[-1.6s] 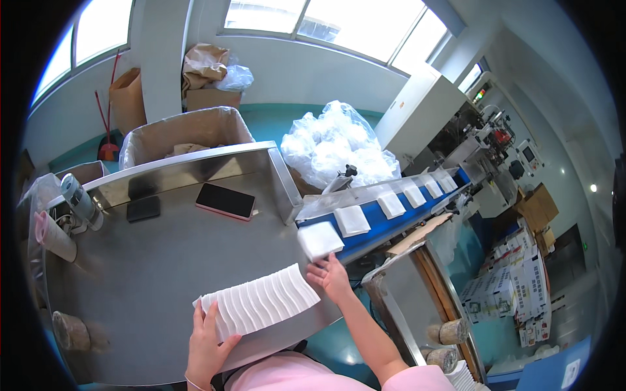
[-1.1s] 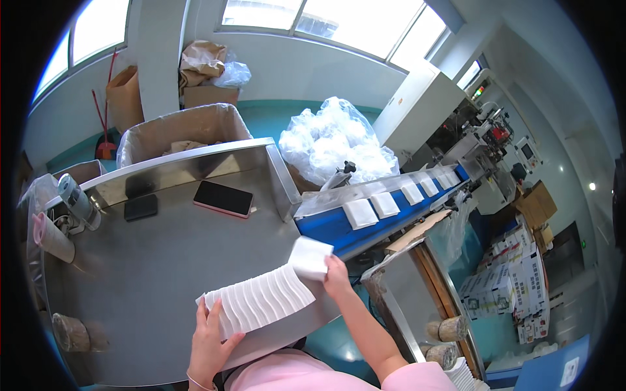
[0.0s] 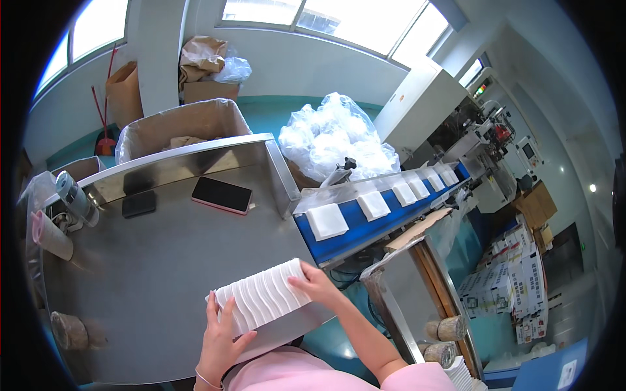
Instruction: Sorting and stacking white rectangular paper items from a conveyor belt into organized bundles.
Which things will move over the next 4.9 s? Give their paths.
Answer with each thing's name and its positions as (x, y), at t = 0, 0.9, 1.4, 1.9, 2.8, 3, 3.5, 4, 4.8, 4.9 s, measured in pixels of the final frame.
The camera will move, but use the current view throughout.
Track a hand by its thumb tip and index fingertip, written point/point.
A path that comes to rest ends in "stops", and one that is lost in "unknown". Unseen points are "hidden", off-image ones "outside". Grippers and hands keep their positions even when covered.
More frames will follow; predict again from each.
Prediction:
short row of folded white tissues: (260, 296) (256, 293) (261, 291) (264, 293) (270, 293) stops
left hand: (255, 334)/(232, 299) (283, 320)/(286, 282) (285, 315)/(289, 277) (291, 314)/(287, 272) (297, 312)/(292, 273) (298, 313)/(298, 278) (297, 313)/(293, 281) (298, 310)/(292, 274) (299, 311)/(291, 274) (294, 312)/(285, 274)
right hand: (299, 269)/(295, 260) (294, 275)/(287, 269) (291, 278)/(286, 273) (295, 276)/(294, 261) (294, 279)/(293, 264) (296, 280)/(291, 271) (307, 270)/(300, 264) (292, 282)/(288, 276) (297, 274)/(291, 265) (312, 265)/(306, 260)

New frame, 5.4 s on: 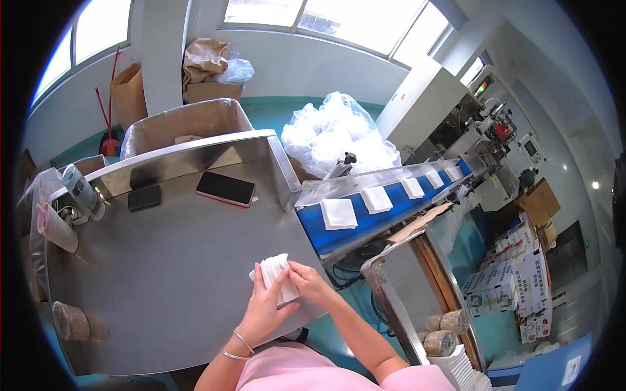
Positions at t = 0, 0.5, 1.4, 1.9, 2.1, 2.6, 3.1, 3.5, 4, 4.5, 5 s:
short row of folded white tissues: (275, 278) (280, 278) (247, 267) (263, 256) (305, 230) (379, 223) hidden hidden hidden hidden hidden
long row of folded white tissues: (461, 370) (461, 370) (461, 370) (461, 370) (461, 370) (461, 370) (461, 370) (461, 370) (461, 370) outside outside
tape-wrapped cylinder weight: (453, 322) (453, 322) (453, 322) (453, 322) (453, 322) (453, 322) (453, 322) (469, 334) (491, 382) stops
folded white tissue stack: hidden hidden (300, 262) (334, 213) (334, 213) (334, 213) hidden hidden hidden hidden hidden
left hand: (300, 307)/(290, 271) (299, 304)/(283, 265) (254, 290)/(260, 276) (271, 280)/(279, 265) (299, 256)/(311, 239) (384, 275)/(394, 264) (441, 319)/(455, 311) (455, 332)/(467, 326) (487, 351)/(492, 347) (447, 345)/(454, 341) (450, 343)/(459, 341)
right hand: (290, 271)/(284, 268) (288, 276)/(283, 270) (315, 271)/(314, 275) (322, 255)/(325, 248) (302, 313)/(303, 305) (449, 345)/(456, 340) (458, 367)/(458, 365) (475, 386)/(480, 380) (469, 373)/(467, 374) outside outside

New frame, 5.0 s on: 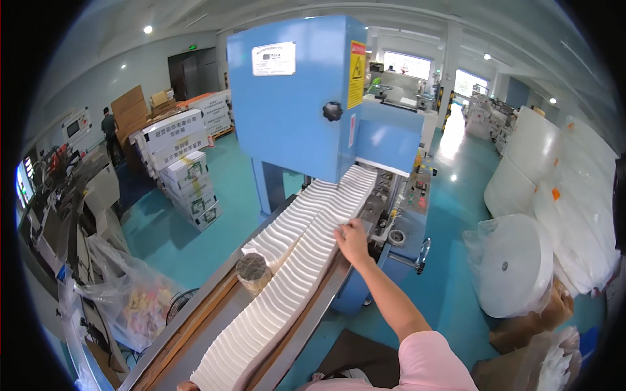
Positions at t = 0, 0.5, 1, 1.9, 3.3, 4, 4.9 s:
long row of folded white tissues: (296, 276) (302, 262) (297, 262) (287, 269) hidden hidden hidden
left hand: outside/(199, 388) outside/(216, 359) (212, 388)/(223, 363) (219, 383)/(229, 374) unknown
right hand: (337, 232)/(343, 227) (330, 230)/(338, 233) (302, 249)/(312, 226) (306, 261)/(304, 227) unknown

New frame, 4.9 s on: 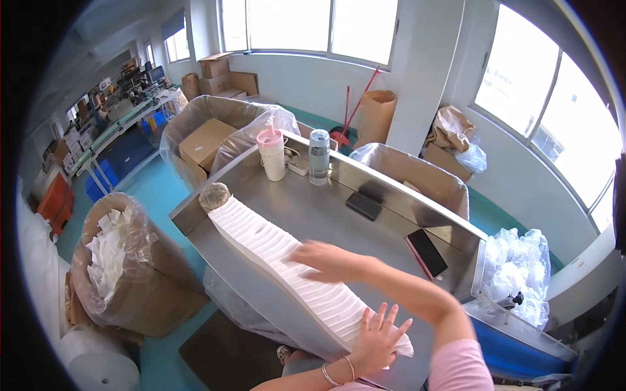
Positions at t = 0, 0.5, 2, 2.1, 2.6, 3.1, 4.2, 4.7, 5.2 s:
long row of folded white tissues: (298, 279) (304, 276) (331, 326) (329, 327) (333, 330) stops
left hand: (397, 351)/(410, 324) (378, 324)/(379, 289) unknown
right hand: (312, 280)/(296, 268) (405, 359)/(407, 349) (415, 355)/(414, 347) (421, 354)/(414, 349) (430, 356)/(427, 347) (430, 356)/(426, 350) (428, 353)/(425, 349) (428, 357)/(422, 351) (418, 361)/(414, 356)

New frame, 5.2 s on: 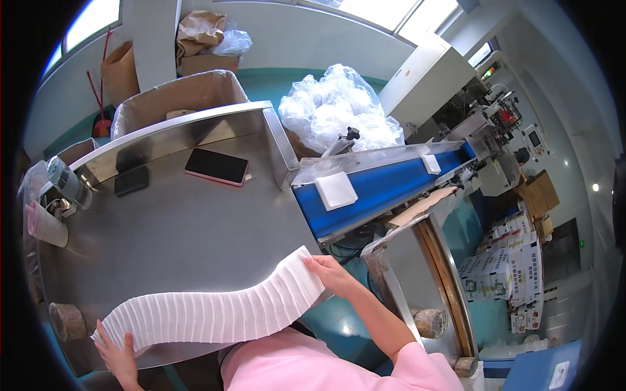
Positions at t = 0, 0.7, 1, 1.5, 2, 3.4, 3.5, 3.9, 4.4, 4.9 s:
long row of folded white tissues: (215, 317) (210, 312) (209, 310) (208, 306) (206, 303) (205, 303) (209, 302) (206, 303) (209, 303) (213, 302)
folded white tissue stack: hidden hidden hidden hidden hidden (292, 254) (305, 221) (405, 169) stops
right hand: (304, 270)/(297, 267) (296, 266)/(288, 266) (301, 259)/(293, 255) (299, 261)/(292, 255) (296, 267)/(292, 259) (311, 249)/(306, 242) (320, 239)/(318, 230) (303, 253)/(296, 245) (297, 259)/(288, 253) (296, 258)/(289, 252)

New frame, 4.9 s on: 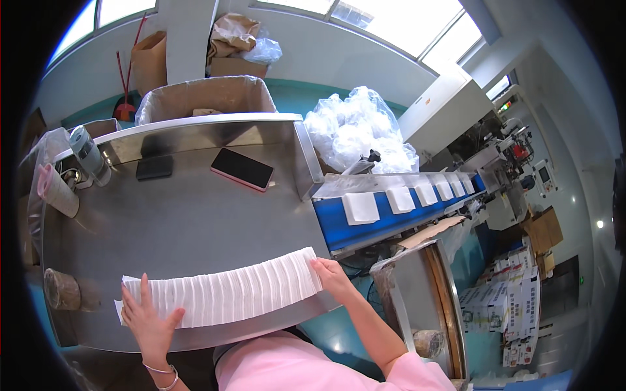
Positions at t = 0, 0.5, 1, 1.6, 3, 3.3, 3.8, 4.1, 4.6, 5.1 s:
long row of folded white tissues: (223, 296) (225, 297) (229, 295) (233, 293) (241, 288) (246, 287) (246, 287) (245, 287) (246, 286) (253, 285)
folded white tissue stack: hidden hidden hidden hidden (322, 265) (343, 217) (394, 199) stops
folded white tissue stack: hidden hidden hidden hidden hidden hidden (337, 233) (362, 209) stops
left hand: (178, 312)/(142, 277) (186, 311)/(151, 273) (190, 314)/(155, 276) (193, 323)/(160, 284) (210, 326)/(180, 287) (212, 326)/(182, 287) (218, 326)/(190, 287) (222, 327)/(196, 286) (230, 329)/(204, 287) (238, 329)/(215, 287)
right hand: (310, 265)/(304, 259) (311, 266)/(308, 253) (328, 254)/(321, 249) (322, 261)/(318, 252) (318, 265)/(311, 257) (337, 251)/(332, 244) (345, 244)/(340, 238) (312, 264)/(308, 258) (309, 269)/(306, 256) (322, 255)/(321, 244)

